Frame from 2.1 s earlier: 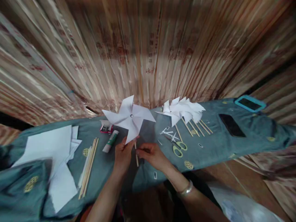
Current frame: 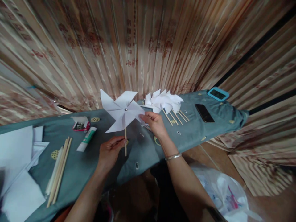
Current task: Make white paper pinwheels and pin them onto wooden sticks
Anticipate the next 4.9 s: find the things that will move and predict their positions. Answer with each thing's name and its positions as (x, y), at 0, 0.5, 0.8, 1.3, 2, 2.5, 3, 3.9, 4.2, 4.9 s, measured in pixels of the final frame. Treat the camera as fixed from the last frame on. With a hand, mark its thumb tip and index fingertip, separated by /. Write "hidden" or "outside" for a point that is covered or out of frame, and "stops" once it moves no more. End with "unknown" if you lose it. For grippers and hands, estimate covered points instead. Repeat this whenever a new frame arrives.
white paper pinwheel on a stick: (126, 110) (119, 110) (121, 111) (123, 111) (132, 115) (128, 113) (125, 113) stops
right hand: (139, 115)/(141, 119) (126, 125)/(129, 129) (130, 124)/(132, 130) (125, 129)/(129, 135) (148, 111)/(147, 111) (143, 115)/(143, 117) (137, 120)/(139, 124) (129, 127)/(132, 133) (126, 128)/(131, 136) (149, 111)/(149, 117)

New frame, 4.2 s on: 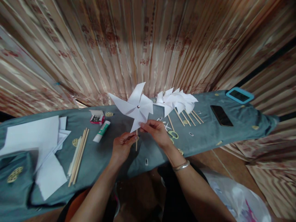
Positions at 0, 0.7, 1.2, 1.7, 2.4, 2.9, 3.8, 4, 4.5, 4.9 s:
right hand: (140, 123)/(143, 131) (163, 108)/(162, 114) (160, 108)/(158, 108) (157, 112)/(157, 112) (152, 117)/(152, 119) (148, 121)/(147, 124) (148, 121)/(147, 127) (161, 111)/(161, 113) (157, 112)/(155, 112) (156, 116)/(155, 116)

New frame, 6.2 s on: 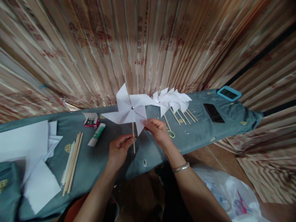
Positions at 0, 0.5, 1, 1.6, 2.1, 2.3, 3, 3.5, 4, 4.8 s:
white paper pinwheel on a stick: (132, 109) (133, 109) (134, 110) (138, 112) (135, 111) (135, 111) (136, 111) (137, 111) (134, 111) (159, 90)
right hand: (143, 122)/(143, 124) (137, 127)/(139, 132) (161, 112)/(160, 120) (155, 116)/(155, 119) (148, 122)/(151, 128) (146, 124)/(151, 130) (139, 129)/(144, 135) (136, 131)/(138, 135) (141, 127)/(142, 133) (156, 113)/(156, 115)

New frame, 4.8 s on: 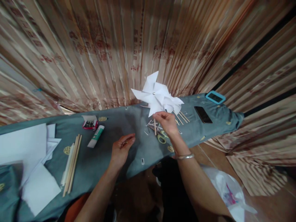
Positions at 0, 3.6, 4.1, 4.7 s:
white paper pinwheel on a stick: (154, 94) (151, 106) stops
square white paper sheet: (20, 144) outside (110, 134) (119, 145)
left hand: (136, 139)/(134, 135) (126, 158)/(131, 158) (82, 149)/(103, 146) (119, 152)/(116, 147)
right hand: (152, 115)/(152, 117) (34, 121)/(40, 125) (131, 125)/(133, 129) (163, 137)/(161, 134)

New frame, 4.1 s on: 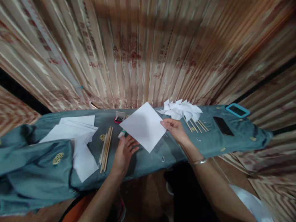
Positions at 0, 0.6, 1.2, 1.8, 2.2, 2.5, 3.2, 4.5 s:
square white paper sheet: (145, 126) (147, 137) (146, 131) (155, 143) (154, 146) (153, 144) (149, 145) (147, 145)
green-handled scissors: (176, 138) (180, 138) (176, 142) (181, 141) stops
left hand: (125, 134)/(136, 136) (148, 143)/(143, 140) (150, 139)/(143, 136) (158, 150)/(153, 150) (142, 153)/(137, 140) (143, 154)/(143, 148) (152, 164)/(159, 152) (156, 171)/(154, 151)
right hand: (160, 122)/(159, 126) (182, 140)/(180, 137) (179, 145)/(177, 142) (170, 153)/(163, 151) (164, 154)/(161, 155) (161, 149)/(159, 151) (158, 143)/(156, 137) (156, 141)/(153, 136)

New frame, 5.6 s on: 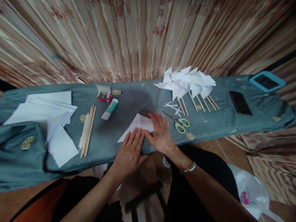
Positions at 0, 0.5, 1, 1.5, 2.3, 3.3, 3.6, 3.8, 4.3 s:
square white paper sheet: (137, 126) (139, 126) (139, 126) (140, 126) (140, 128) (142, 124) (138, 128) (141, 130) (145, 131)
left hand: (148, 154)/(145, 134) (146, 153)/(145, 135) (144, 153)/(145, 134) (138, 154)/(141, 137) (125, 164)/(127, 146) (142, 136)/(137, 124) (146, 136)/(140, 135) (147, 138)/(142, 133) (145, 141)/(142, 137)
right hand: (145, 129)/(148, 114) (158, 127)/(161, 114) (166, 126)/(167, 113) (157, 127)/(159, 114) (163, 125)/(161, 117) (158, 144)/(149, 134) (148, 151)/(140, 139) (153, 139)/(146, 131) (161, 125)/(162, 114)

